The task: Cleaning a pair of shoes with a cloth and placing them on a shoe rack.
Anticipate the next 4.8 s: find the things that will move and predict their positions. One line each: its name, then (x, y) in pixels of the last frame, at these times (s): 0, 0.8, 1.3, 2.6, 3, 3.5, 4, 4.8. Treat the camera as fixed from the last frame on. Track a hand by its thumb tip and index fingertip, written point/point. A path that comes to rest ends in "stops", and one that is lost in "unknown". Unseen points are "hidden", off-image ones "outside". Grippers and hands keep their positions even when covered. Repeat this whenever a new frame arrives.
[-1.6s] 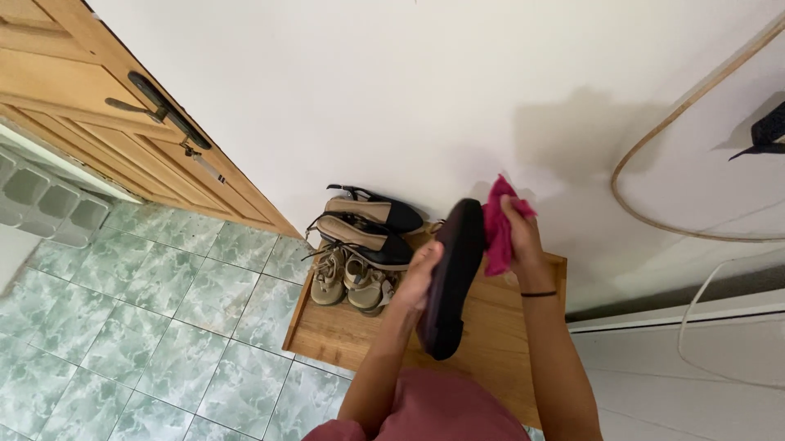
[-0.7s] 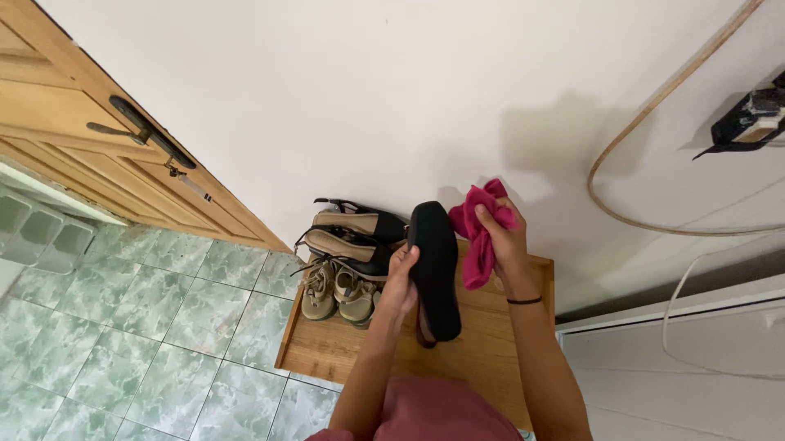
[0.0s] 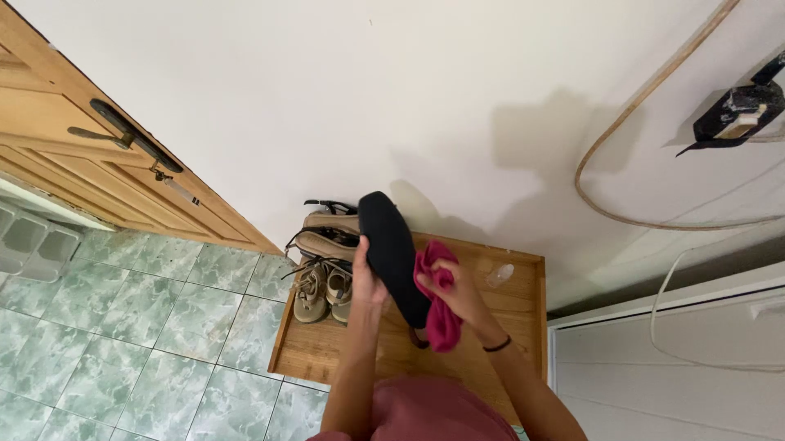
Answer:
burgundy ballet flat with black sole: (394, 258) (401, 257) (385, 230) (388, 236) (366, 227) (379, 238) (395, 237) (424, 247)
pink cloth: (438, 292) (450, 297) (449, 287) (449, 282) (428, 278) (483, 278) (447, 298) (454, 282)
left hand: (363, 231)/(386, 230) (372, 228)/(389, 234) (360, 210)/(372, 212) (408, 244)/(386, 232) (394, 242)/(368, 233) (368, 241)/(363, 231) (396, 249)/(387, 236) (421, 274)/(412, 239)
right hand: (415, 276)/(429, 279) (423, 285)/(441, 287) (422, 285)/(435, 271) (429, 262)/(448, 275) (415, 273)/(429, 277) (462, 269)/(477, 277) (428, 305)/(441, 302) (428, 276)/(453, 274)

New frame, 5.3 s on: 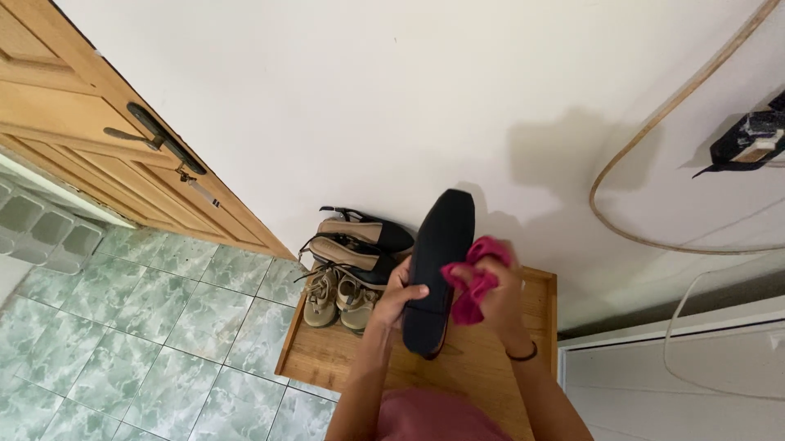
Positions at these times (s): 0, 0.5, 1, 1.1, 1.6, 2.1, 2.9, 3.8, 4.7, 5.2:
burgundy ballet flat with black sole: (437, 272) (436, 272) (458, 302) (458, 295) (445, 285) (439, 291) (423, 260) (412, 258) (447, 247) (437, 275)
pink cloth: (473, 278) (464, 296) (524, 237) (540, 234) (478, 256) (512, 234) (480, 229) (470, 274) (444, 295) (471, 191)
left hand: (431, 292)/(429, 257) (432, 291)/(432, 260) (451, 327)/(457, 288) (451, 322)/(456, 286) (452, 310)/(454, 280) (440, 313)/(440, 276) (409, 258)/(417, 243) (386, 252)/(400, 239) (422, 250)/(433, 253) (417, 262)/(431, 256)
right hand: (452, 265)/(474, 277) (447, 281)/(461, 286) (505, 212)/(519, 227) (531, 208)/(543, 222) (459, 249)/(477, 255) (509, 208)/(510, 211) (465, 212)/(470, 203) (441, 277)/(455, 261) (440, 287)/(435, 273) (456, 178)/(477, 149)

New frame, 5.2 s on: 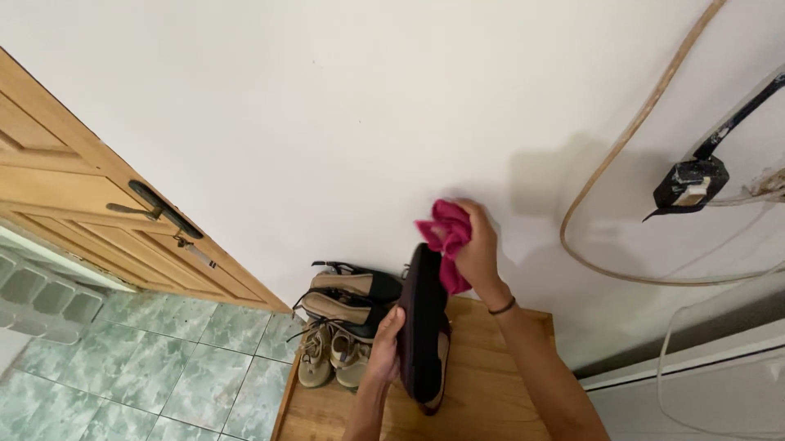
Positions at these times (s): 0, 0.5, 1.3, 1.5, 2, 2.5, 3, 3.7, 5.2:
burgundy ballet flat with black sole: (423, 322) (376, 285) (347, 278) (321, 287) (300, 289) (312, 287) (323, 303) (345, 295) (413, 317)
pink cloth: (448, 240) (424, 323) (373, 356) (376, 348) (355, 348) (356, 334) (397, 336) (380, 340) (435, 294)
left hand: (402, 310)/(418, 303) (348, 280)/(364, 265) (362, 300)/(345, 272) (339, 305)/(317, 286) (319, 298)/(296, 285) (306, 286)/(311, 276) (298, 295)/(312, 279) (332, 293)/(347, 288) (407, 316)/(407, 292)
right hand: (432, 228)/(450, 200) (415, 317)/(411, 297) (378, 354)/(370, 324) (374, 339)/(361, 318) (347, 353)/(345, 331) (346, 346)/(341, 320) (388, 319)/(406, 298) (370, 356)/(366, 335) (444, 271)/(445, 265)

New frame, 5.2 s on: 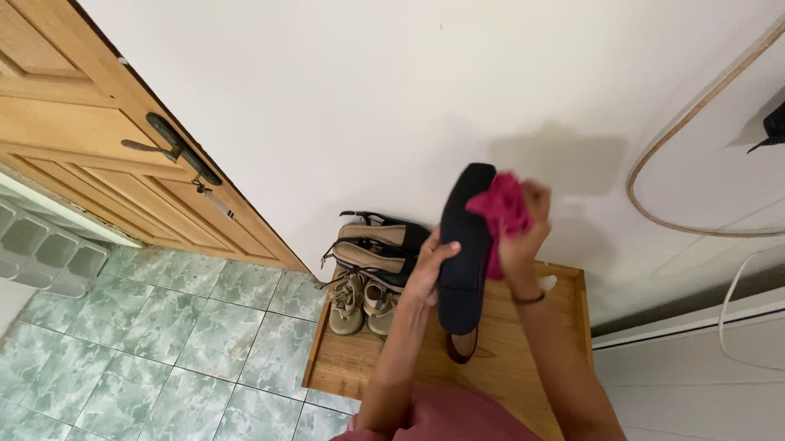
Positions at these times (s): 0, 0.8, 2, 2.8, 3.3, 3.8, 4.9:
burgundy ballet flat with black sole: (464, 249) (447, 254) (416, 258) (399, 238) (414, 235) (388, 242) (448, 258)
pink cloth: (502, 216) (491, 214) (452, 218) (427, 285) (439, 257) (484, 268) (450, 269)
left hand: (460, 247)/(456, 225) (452, 274)/(448, 229) (439, 227)/(443, 236) (368, 224)/(377, 211) (387, 218)/(397, 208) (444, 246)/(437, 234) (442, 287)/(427, 280)
right hand: (514, 191)/(514, 186) (489, 187)/(489, 185) (450, 217)/(449, 195) (426, 279)/(424, 257) (440, 247)/(420, 244) (487, 268)/(488, 235) (439, 255)/(436, 246)

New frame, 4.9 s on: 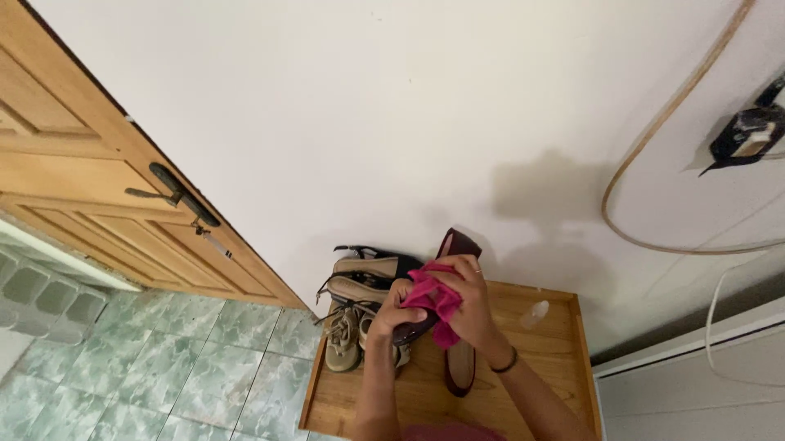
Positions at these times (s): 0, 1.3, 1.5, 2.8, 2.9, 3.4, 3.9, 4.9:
burgundy ballet flat with black sole: (435, 287) (416, 305) (421, 305) (450, 281) (448, 282) (397, 262) (397, 267) (435, 275)
pink cloth: (435, 298) (485, 301) (485, 304) (464, 228) (446, 236) (437, 320) (442, 325) (460, 294)
left hand: (432, 315)/(416, 310) (385, 282)/(409, 275) (378, 261)/(414, 261) (426, 255)/(424, 231) (426, 253)/(417, 230) (376, 252)/(361, 242) (393, 259)/(403, 251) (440, 283)/(409, 233)
right hand: (425, 284)/(421, 276) (466, 285)/(461, 272) (463, 289)/(459, 275) (458, 205)/(463, 183) (437, 230)/(439, 201) (430, 320)/(420, 301) (429, 330)/(444, 303) (457, 280)/(458, 265)

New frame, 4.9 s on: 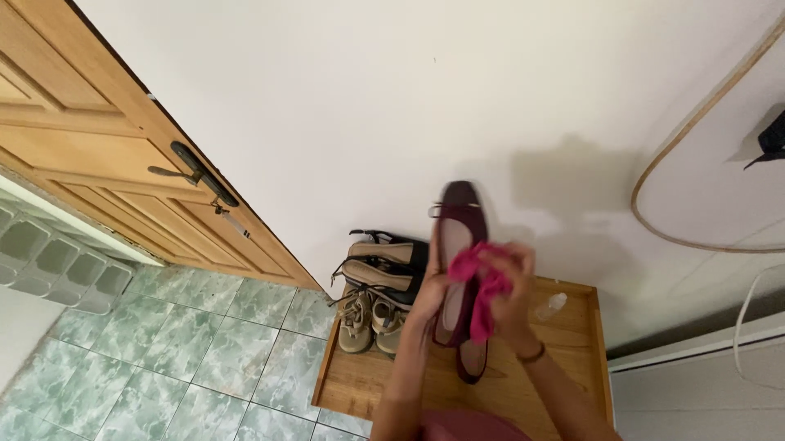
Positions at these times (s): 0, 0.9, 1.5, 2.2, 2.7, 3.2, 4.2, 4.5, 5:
burgundy ballet flat with black sole: (457, 262) (462, 276) (467, 277) (456, 266) (414, 253) (432, 256) (416, 250) (432, 259) (429, 246)
pink cloth: (483, 282) (492, 228) (495, 231) (482, 242) (450, 303) (454, 277) (468, 296) (495, 293) (464, 311)
left hand: (463, 270)/(432, 218) (464, 266)/(458, 236) (463, 268)/(457, 239) (463, 254)/(451, 232) (419, 244)/(395, 230) (436, 258)/(427, 241) (404, 246)/(430, 233) (407, 250)/(431, 239) (415, 257)/(398, 228)
right hand: (481, 268)/(483, 252) (478, 207)/(484, 197) (484, 209)/(487, 197) (484, 219)/(480, 209) (453, 288)/(451, 271) (452, 271)/(453, 255) (465, 299)/(467, 275) (500, 260)/(491, 257) (463, 306)/(460, 280)

